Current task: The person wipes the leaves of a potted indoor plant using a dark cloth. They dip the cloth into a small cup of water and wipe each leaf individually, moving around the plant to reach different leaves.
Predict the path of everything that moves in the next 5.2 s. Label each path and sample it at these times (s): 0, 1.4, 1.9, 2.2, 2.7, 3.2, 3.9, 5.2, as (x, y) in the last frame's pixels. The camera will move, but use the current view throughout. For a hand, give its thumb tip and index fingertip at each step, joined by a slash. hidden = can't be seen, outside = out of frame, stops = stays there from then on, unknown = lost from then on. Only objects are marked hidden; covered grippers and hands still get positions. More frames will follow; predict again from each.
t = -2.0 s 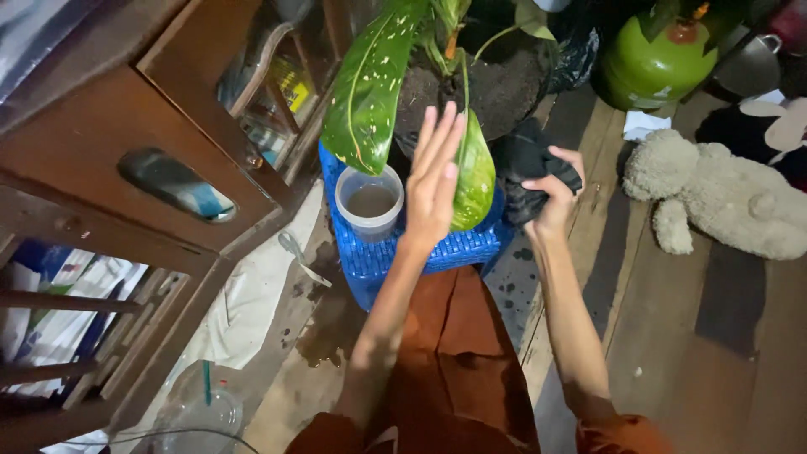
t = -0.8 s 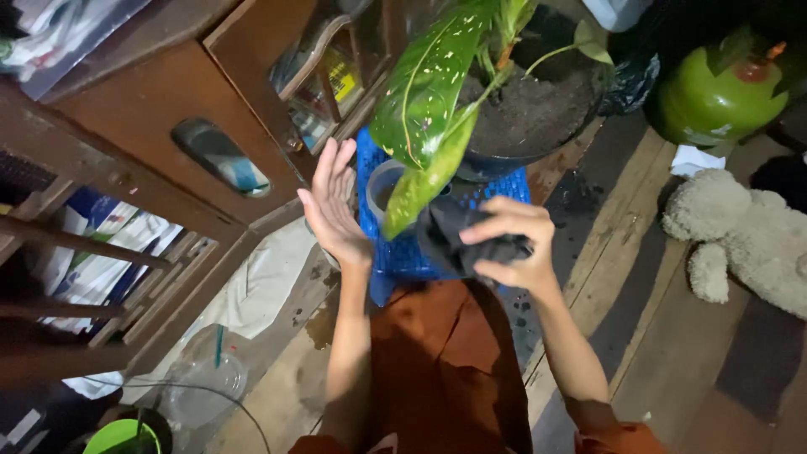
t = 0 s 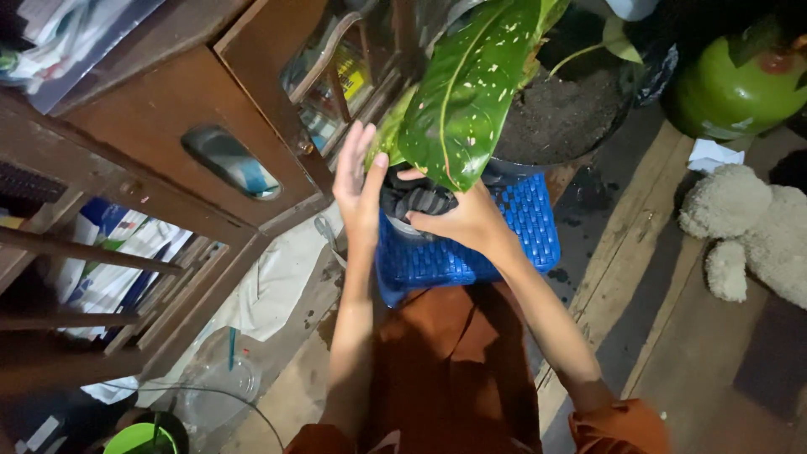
dark striped cloth: (416, 198) (400, 194) stops
leafy plant in black pot: (532, 83) (524, 83) (514, 94) (515, 95) (513, 104) (508, 94) (515, 72) (515, 72)
left hand: (385, 157)/(356, 122) (537, 183)/(521, 143) (511, 180)/(480, 128) (514, 176)/(485, 124) (511, 178)/(485, 126) (435, 155)/(402, 132) (441, 168)/(400, 130) (439, 166)/(411, 126)
right hand: (417, 217)/(407, 175) (527, 158)/(560, 164) (472, 170)/(477, 186) (492, 182)/(501, 170) (513, 198)/(559, 184) (480, 179)/(529, 183) (474, 168)/(495, 155) (538, 101)/(591, 48)

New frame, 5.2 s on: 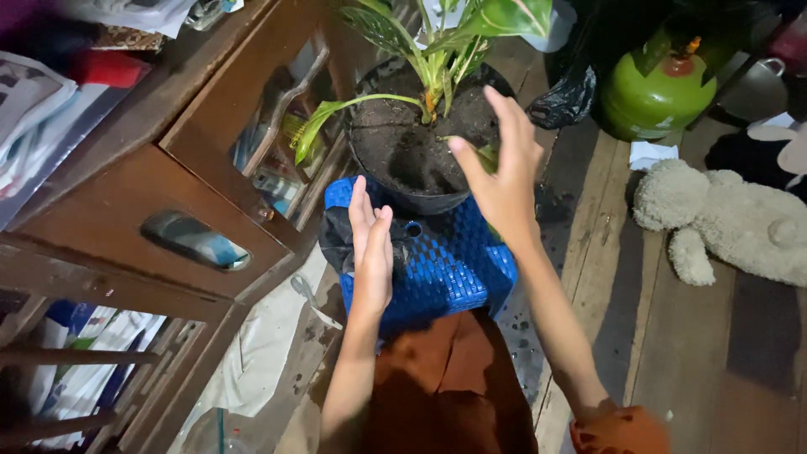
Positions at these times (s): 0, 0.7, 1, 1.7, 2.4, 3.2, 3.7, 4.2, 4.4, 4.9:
dark striped cloth: (347, 240) (347, 240) (347, 240) (378, 245) (362, 245) (401, 255) (372, 242) (363, 250) stops
left hand: (383, 206)/(353, 175) (395, 203)/(381, 169) (474, 239)/(444, 210) (344, 180)/(354, 200) (351, 190)/(361, 171) (341, 189)/(351, 178) (338, 188)/(348, 176) (350, 197)/(355, 189) (354, 203)/(357, 195) (359, 218)/(365, 221)
right hand: (454, 136)/(487, 87) (425, 139)/(441, 94) (411, 168)/(448, 102) (351, 279)/(377, 210) (345, 268)/(360, 211) (382, 279)/(380, 224) (394, 288)/(366, 204) (381, 274)/(350, 239) (380, 272)/(358, 232) (383, 262)/(359, 234)

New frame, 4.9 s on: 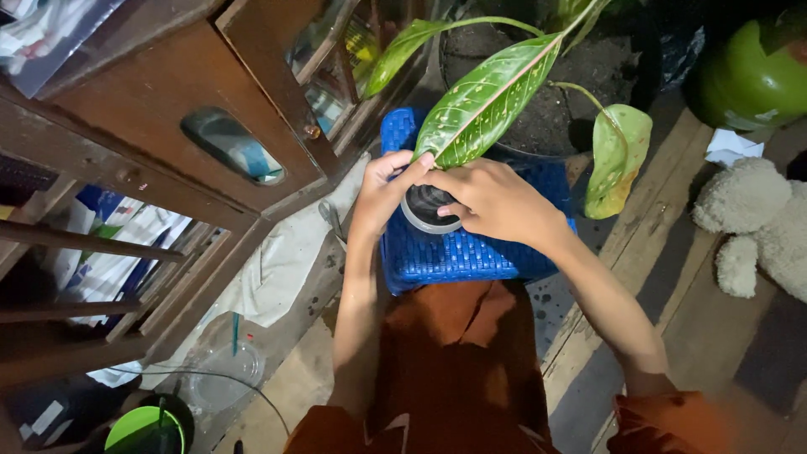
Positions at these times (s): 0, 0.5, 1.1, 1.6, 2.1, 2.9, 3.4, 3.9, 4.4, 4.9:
dark striped cloth: (430, 201) (433, 207) (431, 209) (427, 208) (432, 198) (552, 17) (565, 5) (574, 3) outside outside
left hand: (427, 161)/(431, 166) (430, 166)/(430, 170) (433, 174)/(425, 169) (429, 173)/(429, 165) (416, 169)/(426, 160) (427, 171)/(430, 165) (434, 187)/(431, 181) stops
right hand: (446, 215)/(426, 179) (452, 215)/(430, 186) (444, 218)/(428, 191) (440, 217)/(429, 185) (444, 202)/(435, 174) outside outside outside outside outside

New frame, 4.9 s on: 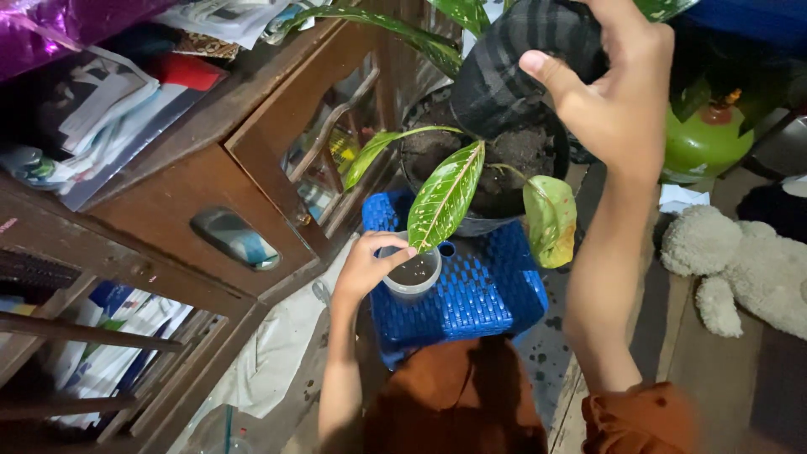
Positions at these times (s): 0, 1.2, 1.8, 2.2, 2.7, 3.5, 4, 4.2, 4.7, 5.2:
dark striped cloth: (520, 69) (453, 107) (415, 251) (411, 258) (407, 267) (415, 211) (467, 116) (472, 103) (425, 175) (500, 107)
left hand: (412, 255)/(409, 249) (410, 249)/(411, 245) (402, 254)/(400, 257) (399, 248)/(399, 241) (395, 248)/(397, 240) (388, 250)/(396, 237) (404, 254)/(402, 242) (406, 255)/(404, 242) (410, 258)/(407, 249) (409, 256)/(409, 247)
right hand: (531, 62)/outside (470, 112)/(462, 50) (420, 248)/(408, 221) (428, 253)/(412, 229) (418, 282)/(402, 254) (432, 198)/(402, 172) (483, 105)/(508, 53) (494, 82)/(517, 38) (435, 172)/(421, 131) (515, 105)/(537, 56)

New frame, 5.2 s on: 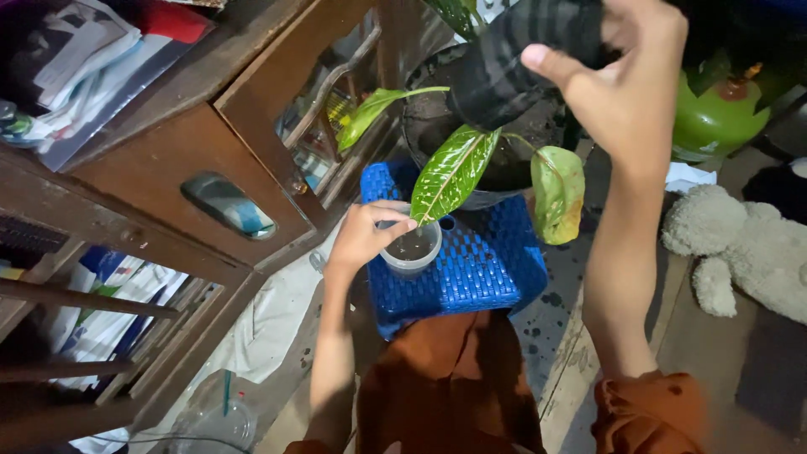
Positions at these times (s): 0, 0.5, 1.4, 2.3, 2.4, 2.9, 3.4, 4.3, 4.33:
dark striped cloth: (520, 61) (504, 90) (464, 124) (429, 187) (417, 206) (405, 214) (412, 234) (398, 238) (398, 239)
left hand: (411, 225)/(410, 217) (407, 220)/(405, 213) (405, 221)/(405, 217) (396, 227)/(393, 226) (387, 226)/(394, 212) (371, 186)/(384, 181) (440, 182)/(450, 177) (465, 181)/(462, 175) (465, 182)/(462, 176)
right hand: (536, 59)/outside (510, 95)/(520, 26) (473, 126)/(477, 62) (431, 180)/(411, 155) (432, 207)/(408, 170) (405, 218)/(386, 187) (419, 252)/(404, 228) (404, 239)/(405, 227) (405, 241)/(404, 227)

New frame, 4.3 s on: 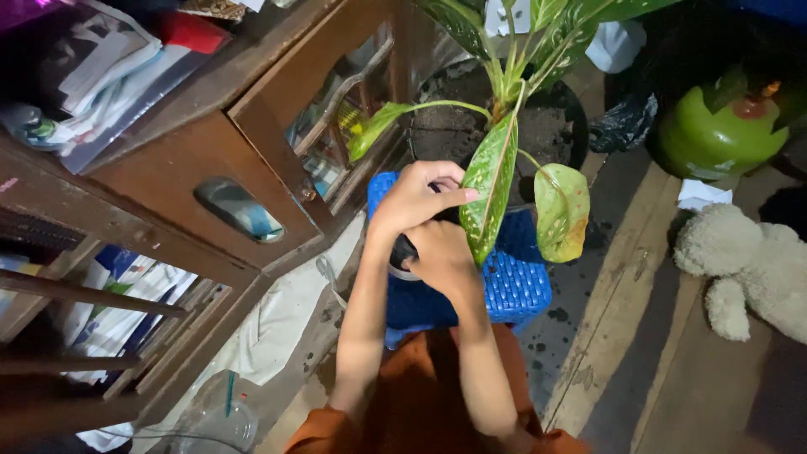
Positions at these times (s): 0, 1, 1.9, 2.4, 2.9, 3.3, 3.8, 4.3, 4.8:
dark striped cloth: (402, 252) (404, 252) (407, 256) (395, 251) (401, 260) (397, 257) (407, 259) (404, 257) (402, 232)
left hand: (469, 198)/(466, 191) (465, 200)/(465, 195) (466, 192)/(470, 185) (441, 183)/(446, 176) (438, 206)/(445, 196) (437, 198)/(447, 191) (443, 198)/(450, 188) (439, 195)/(448, 184) (423, 178)/(437, 159)
right hand: (410, 254)/(409, 241) (410, 259)/(408, 230) (416, 260)/(397, 234) (414, 223)/(395, 226) (423, 250)/(386, 243) (418, 240)/(386, 239) (425, 252)/(396, 244) (423, 255)/(398, 246) (436, 204)/(412, 198)

